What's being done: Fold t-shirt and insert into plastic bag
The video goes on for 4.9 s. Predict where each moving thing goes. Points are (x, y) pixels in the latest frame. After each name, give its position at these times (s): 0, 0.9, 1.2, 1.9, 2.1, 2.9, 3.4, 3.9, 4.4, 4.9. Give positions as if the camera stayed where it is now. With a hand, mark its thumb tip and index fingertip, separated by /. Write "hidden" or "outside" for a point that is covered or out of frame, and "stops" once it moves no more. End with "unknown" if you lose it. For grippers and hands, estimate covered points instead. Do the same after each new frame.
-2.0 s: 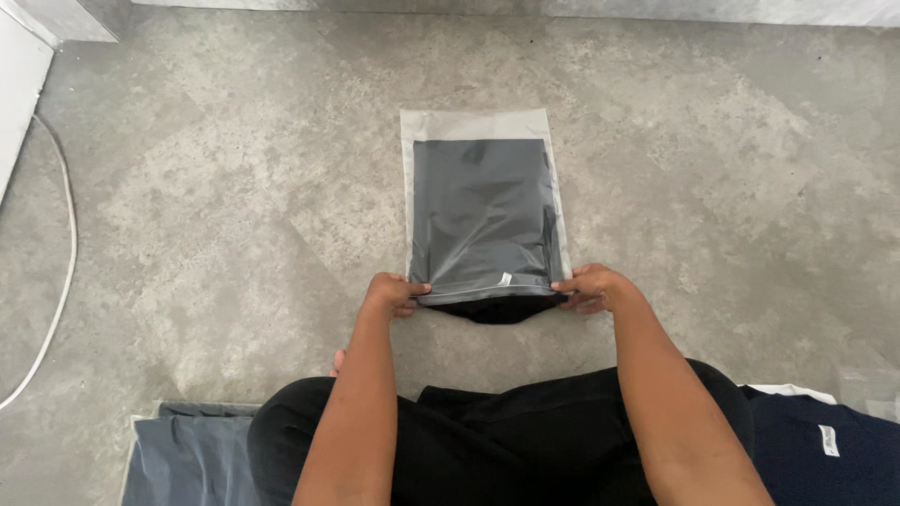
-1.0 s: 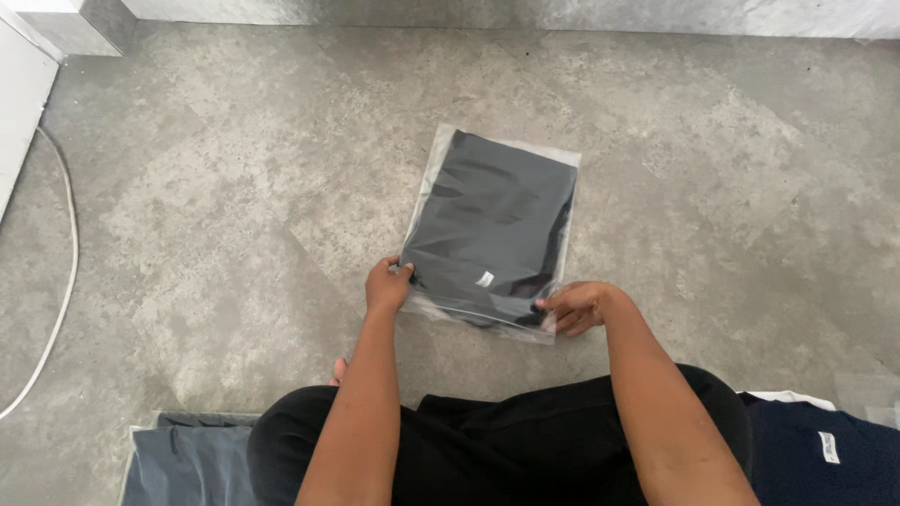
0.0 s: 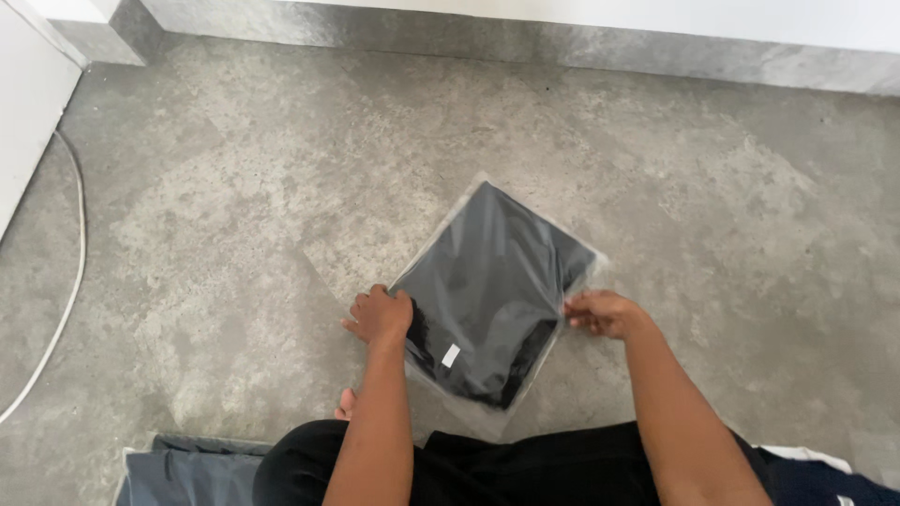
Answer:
clear plastic bag with black t-shirt: (491, 299) (520, 278) (523, 282) (536, 296) (541, 297) (544, 292) (537, 298) stops
left hand: (398, 294)/(383, 293) (442, 314)/(424, 308) (464, 352)/(436, 298) (532, 366)/(526, 355) (532, 371)/(522, 359) (527, 353)/(539, 333) (516, 371)/(496, 333) (517, 370)/(491, 329) (514, 364)/(486, 325) (524, 363)/(491, 325)
right hand: (571, 304)/(566, 307) (590, 311)/(587, 315) (580, 326)/(600, 309) (514, 392)/(530, 361) (510, 395)/(528, 371) (538, 370)/(549, 393) (525, 370)/(539, 334) (496, 260)/(513, 212) (451, 264)/(458, 223) (518, 296)/(531, 260)

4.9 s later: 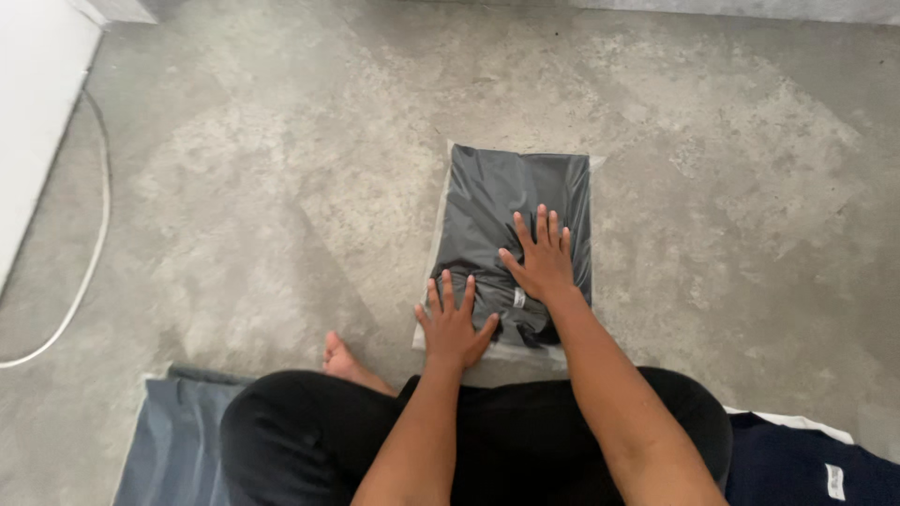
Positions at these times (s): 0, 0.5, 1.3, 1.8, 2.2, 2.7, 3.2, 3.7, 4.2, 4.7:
clear plastic bag with black t-shirt: (513, 250) (503, 252) (489, 266) (491, 257) (489, 251) (488, 236) (487, 231) (487, 234) stops
left hand: (499, 317)/(471, 279) (502, 340)/(480, 285) (423, 363)/(413, 358) (487, 384)/(476, 370) (521, 384)/(533, 336) (532, 340)/(515, 328) (542, 334)/(539, 339) (542, 338)/(537, 340) (526, 331)/(519, 336) (511, 330)/(501, 340)
right hand: (500, 251)/(517, 215) (569, 347)/(575, 347) (531, 364)/(567, 351) (552, 361)/(562, 355) (562, 355)/(562, 355) (556, 339)/(563, 335) (555, 340)/(557, 343) (550, 346)/(554, 339) (554, 344)/(557, 343) (559, 342)/(568, 329)

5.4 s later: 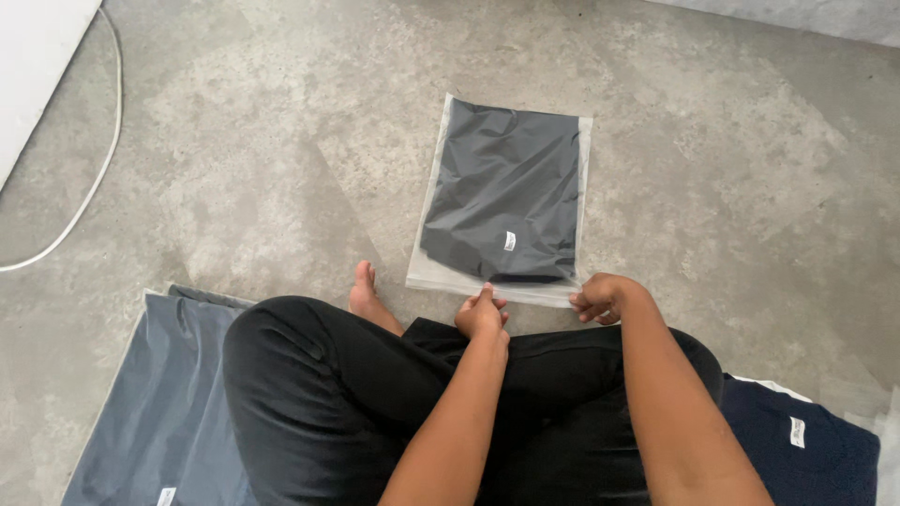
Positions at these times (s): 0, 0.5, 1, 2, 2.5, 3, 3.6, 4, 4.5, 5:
clear plastic bag with black t-shirt: (506, 200) (506, 201) (508, 202) (507, 205) (508, 209) (510, 223) (516, 239) (517, 242) (514, 235) (515, 234)
left hand: (488, 285)/(485, 296) (475, 283)/(475, 292) (505, 291)/(494, 298) (471, 290)/(470, 298) (457, 292)/(457, 297) (509, 275)/(492, 244) (505, 271)/(482, 233) (488, 276)/(473, 243) (517, 198)/(510, 157) (514, 188)/(498, 163)
right hand: (571, 300)/(579, 296) (575, 302)/(577, 310) (584, 300)/(583, 307) (582, 301)/(584, 312) (582, 308)/(586, 313) (515, 305)/(522, 276) (507, 251)/(517, 214) (484, 276)/(492, 240) (520, 253)/(570, 217) (515, 239)/(568, 205)

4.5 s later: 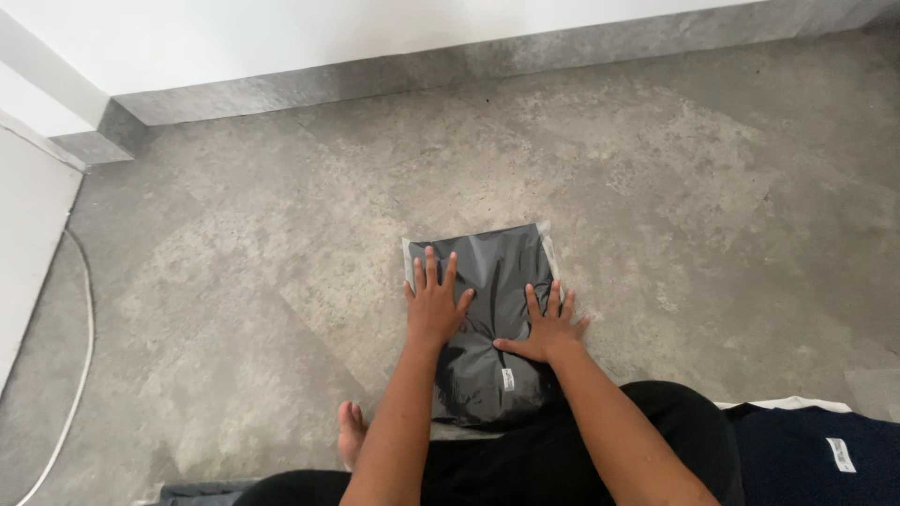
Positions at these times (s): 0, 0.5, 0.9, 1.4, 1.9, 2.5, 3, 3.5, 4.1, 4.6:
clear plastic bag with black t-shirt: (484, 323) (486, 320) (498, 309) (385, 329) outside outside stops
left hand: (471, 292)/(453, 256) (467, 280)/(448, 258) (435, 359)/(417, 351) (276, 351)/(280, 327) outside outside outside outside outside (484, 477)/(470, 464)
right hand: (492, 344)/(530, 289) (483, 330)/(524, 278) (544, 324)/(572, 301) (432, 327)/(431, 312) outside outside/(433, 472) (428, 366)/(442, 336) (587, 457)/(596, 415) (379, 440)/(365, 327) (542, 486)/(543, 465)

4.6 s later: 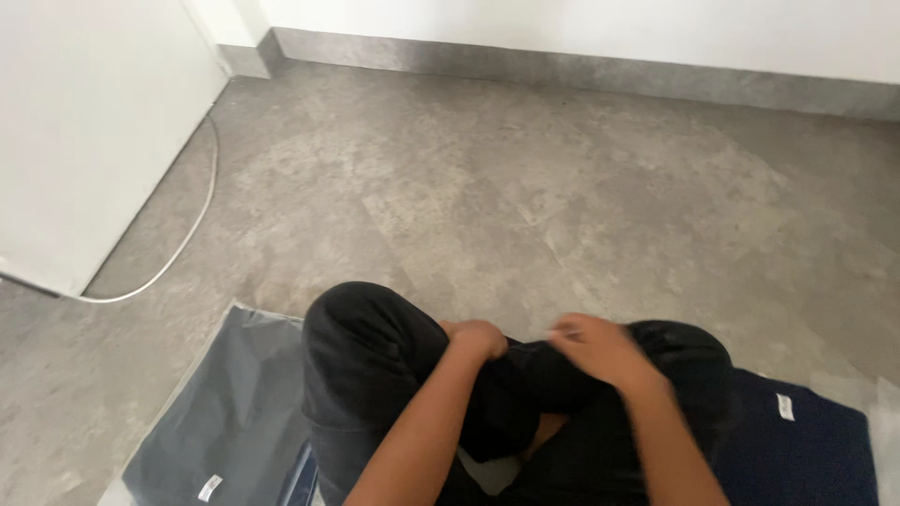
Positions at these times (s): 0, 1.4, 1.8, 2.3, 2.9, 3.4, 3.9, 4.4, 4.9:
folded navy t-shirt: (799, 444) outside outside outside outside outside (698, 280) (520, 228) (522, 249)
left hand: (500, 343)/(487, 342) (757, 408)/(732, 383) (777, 424)/(770, 406) (785, 411)/(772, 397) (811, 424)/(804, 398) outside (626, 202)/(619, 190) (451, 268)/(442, 296) (473, 281)/(471, 257)
right hand: (550, 336)/(552, 333) outside outside outside outside outside (805, 309)/(815, 309) (576, 172)/(589, 150) (530, 289)/(537, 268)

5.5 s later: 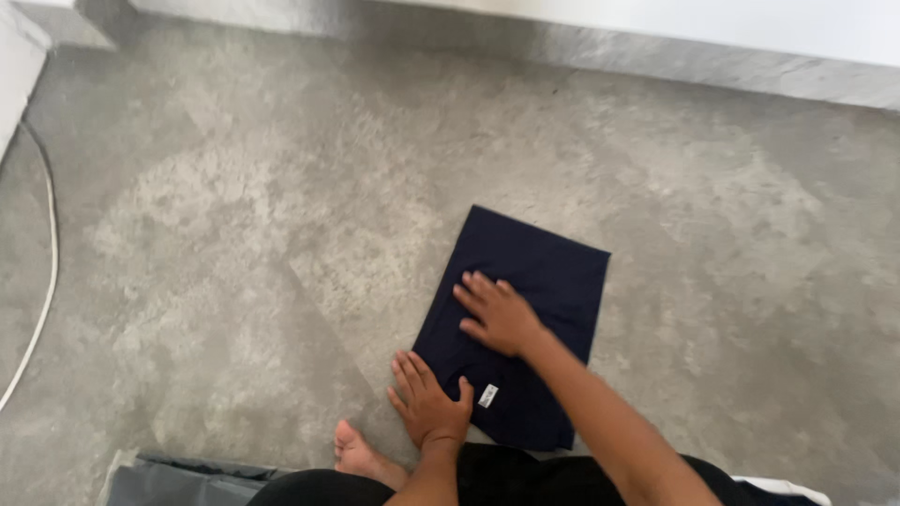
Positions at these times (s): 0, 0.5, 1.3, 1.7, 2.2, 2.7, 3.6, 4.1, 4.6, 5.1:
folded navy t-shirt: (515, 323) (511, 324) (508, 321) (510, 322) (503, 320) (493, 334) (500, 308) stops
left hand: (463, 383)/(410, 354) (461, 381)/(408, 353) (460, 379)/(409, 352) (460, 381)/(408, 354) (461, 383)/(408, 359) (467, 422)/(441, 378) (848, 502)/(843, 476) outside outside/(896, 473) outside
right hand: (462, 324)/(456, 289) (457, 309)/(445, 268) (527, 287)/(538, 244) (556, 318)/(572, 274) (511, 408)/(529, 360) (515, 430)/(530, 380) outside outside outside outside

